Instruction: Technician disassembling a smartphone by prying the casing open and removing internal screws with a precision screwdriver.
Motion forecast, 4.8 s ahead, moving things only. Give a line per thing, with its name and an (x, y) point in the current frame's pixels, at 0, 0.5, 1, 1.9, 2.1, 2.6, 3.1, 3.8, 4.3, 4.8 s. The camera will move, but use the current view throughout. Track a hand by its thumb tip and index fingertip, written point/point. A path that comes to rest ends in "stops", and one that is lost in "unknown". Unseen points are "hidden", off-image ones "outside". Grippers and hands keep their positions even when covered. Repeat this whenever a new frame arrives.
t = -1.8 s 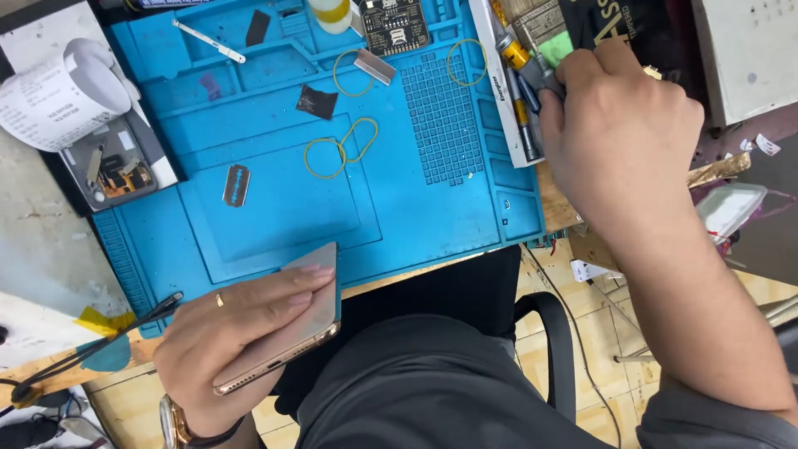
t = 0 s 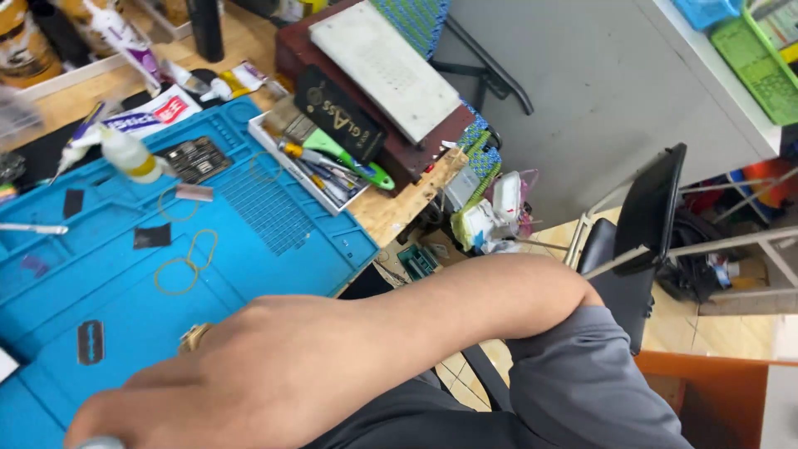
gold smartphone: hidden hidden (180, 425) (175, 413) (171, 416) (179, 414) (189, 408) stops
precision screwdriver: hidden hidden (179, 395) (235, 387) (252, 384) (198, 433) (251, 391) (231, 405) (254, 381) (289, 358)
right hand: outside outside/(151, 409) (223, 419)/(173, 438) (278, 439)/(223, 369) (308, 432)/(190, 435) outside/(160, 424) (304, 421)/(203, 447) (307, 448)/(230, 385) (310, 404)/(248, 386) (319, 405)/(278, 335)

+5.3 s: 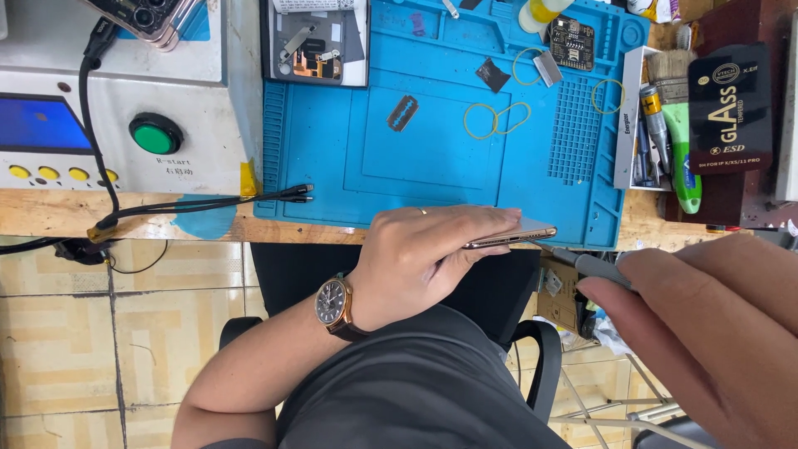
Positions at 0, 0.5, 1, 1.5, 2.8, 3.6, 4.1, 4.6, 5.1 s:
gold smartphone: (509, 233) (511, 238) (514, 239) (513, 239) (517, 217) (509, 208) (474, 189) (459, 193) (457, 194)
precision screwdriver: (605, 271) (654, 289) (638, 280) (646, 293) (778, 133) (524, 107) (478, 100) hidden hidden
left hand: (486, 237)/(507, 223) (490, 239)/(511, 225) (488, 240)/(512, 227) (495, 246)/(513, 228) (511, 227)/(522, 205) (514, 232)/(523, 207) (495, 213)/(495, 204) (486, 215)/(482, 207) (484, 218)/(480, 210)
right hand: (616, 342)/(621, 255) (611, 344)/(549, 259) (595, 348)/(575, 250) (626, 354)/(565, 272) (740, 135)/(777, 117) (521, 116)/(513, 85) (481, 112)/(460, 70) (453, 85)/(429, 30) (478, 52)/(465, 13)

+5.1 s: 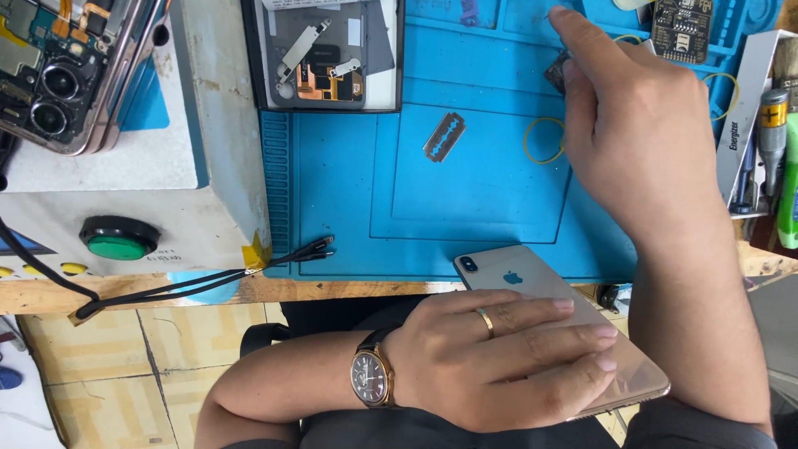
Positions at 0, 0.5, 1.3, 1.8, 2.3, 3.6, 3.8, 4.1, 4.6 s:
gold smartphone: (555, 324) (559, 325) (568, 352) (595, 360) (591, 348) (604, 281) (574, 265) (546, 255) (526, 219)
precision screwdriver: hidden hidden (678, 413) (739, 397) (650, 55) outside outside outside hidden
double-edge razor blade: (444, 137) (444, 137) (444, 137) (444, 137) (444, 137) (444, 137) (444, 137) (457, 143) (573, 193)
left hand: (599, 374)/(598, 369) (605, 379)/(603, 366) (611, 396)/(620, 372) (611, 389)/(631, 375) (622, 393)/(638, 381) (598, 288)/(611, 249) (587, 296)/(577, 216) (558, 295)/(545, 207) (517, 267)/(501, 201)
right hand: (575, 70)/(561, 8) (568, 73)/(549, 8) (662, 424)/(608, 384) (680, 370)/(739, 424) (639, 52)/(629, 25) (640, 302)/(616, 267) (718, 234)/(671, 203) (486, 155)/(482, 147) (591, 188)/(587, 170)

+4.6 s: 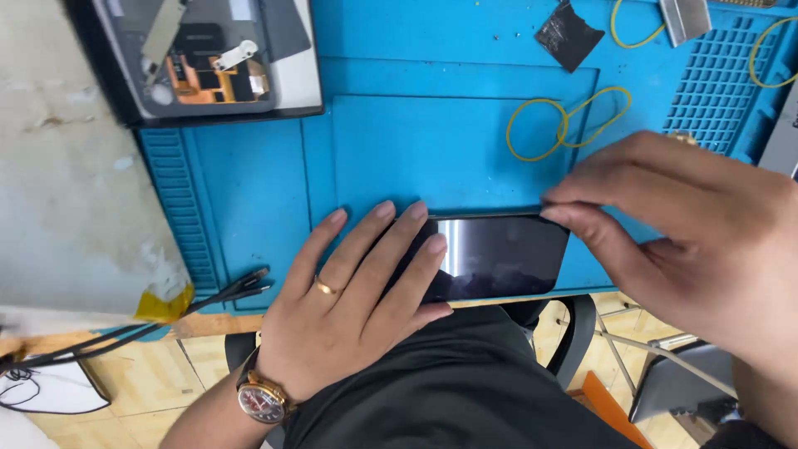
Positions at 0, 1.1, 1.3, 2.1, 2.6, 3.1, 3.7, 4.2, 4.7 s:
gold smartphone: (474, 257) (466, 245) (460, 260) (467, 323) (447, 320) (507, 312) (508, 298) (499, 297) (498, 297)
double-edge razor blade: (546, 208) (482, 230) (511, 245) (508, 333) (500, 326) hidden hidden hidden hidden
left hand: (464, 313)/(439, 240) (461, 281)/(458, 246) (467, 263)/(489, 235) (430, 294)/(426, 292) (427, 348)/(436, 350) (510, 346)/(503, 339) (547, 335)/(547, 327) (569, 330)/(559, 329) (591, 328)/(579, 327)
right hand: (558, 220)/(555, 194) (514, 233)/(495, 211) (521, 264)/(507, 232) (548, 393)/(514, 343) (521, 359)/(500, 332) (650, 286)/(645, 272) (623, 274)/(616, 264) stops

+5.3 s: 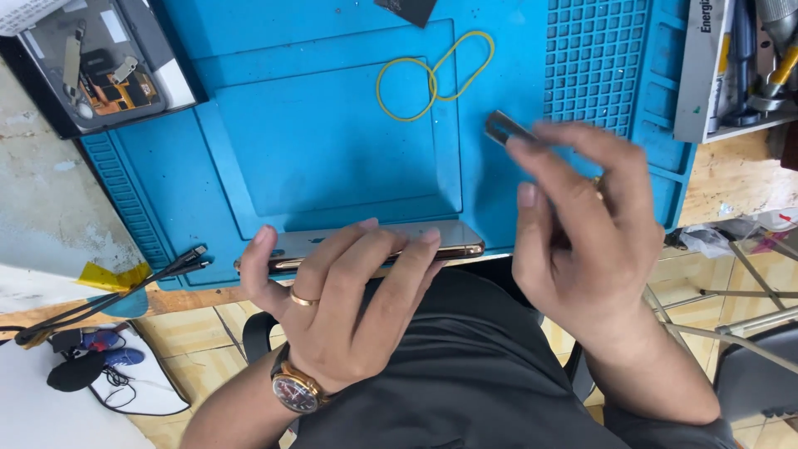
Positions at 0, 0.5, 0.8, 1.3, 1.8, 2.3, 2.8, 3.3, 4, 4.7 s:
gold smartphone: (364, 247) (373, 251) (366, 248) (353, 235) (323, 278) (231, 328) (235, 348) (232, 338) (181, 284) (309, 294)
left hand: (447, 246)/(429, 232) (388, 261)/(380, 240) (411, 256)/(385, 260) (390, 234)/(365, 228) (383, 305)/(243, 253) (312, 389)/(129, 311) (328, 379)/(174, 354) (316, 350)/(303, 378) (199, 362)/(210, 361) (256, 367)/(177, 345)
right hand: (538, 176)/(519, 146) (460, 261)/(450, 219) (457, 260)/(451, 216) (458, 271)/(463, 252) (417, 380)/(391, 261) (339, 422)/(314, 290) outside/(274, 312) (290, 441)/(269, 315) (315, 294)/(275, 248) (419, 284)/(414, 261)

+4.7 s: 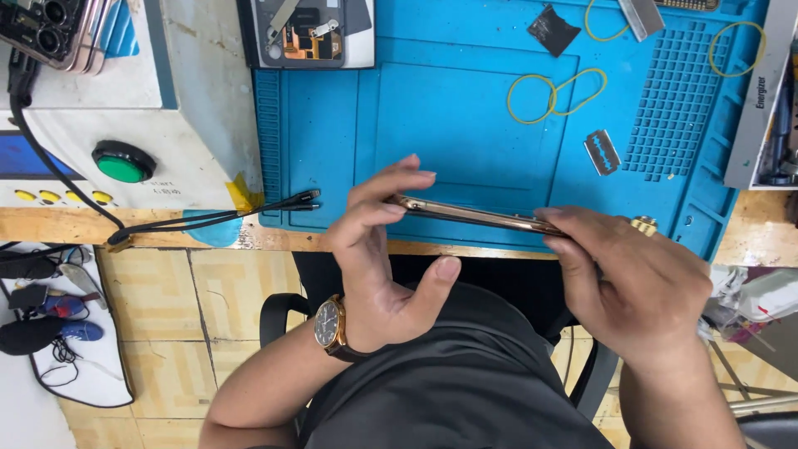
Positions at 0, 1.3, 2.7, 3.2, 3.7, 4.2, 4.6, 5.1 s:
gold smartphone: (480, 215) (471, 224) (492, 212) (470, 224) (430, 213) (443, 223) (488, 298) (493, 311)
left hand: (447, 253)/(402, 217) (372, 255)/(371, 219) (422, 207)/(427, 191) (471, 330)/(446, 143) (482, 277)/(435, 128) (408, 264)/(487, 235) (469, 325)/(517, 268) (474, 334)/(518, 283)
right hand: (553, 232)/(548, 215) (540, 239)/(545, 221) (560, 228)/(565, 208) (531, 257)/(510, 219) (451, 313)/(476, 222) (465, 313)/(477, 245) (523, 293)/(519, 286) (536, 303)/(532, 294)

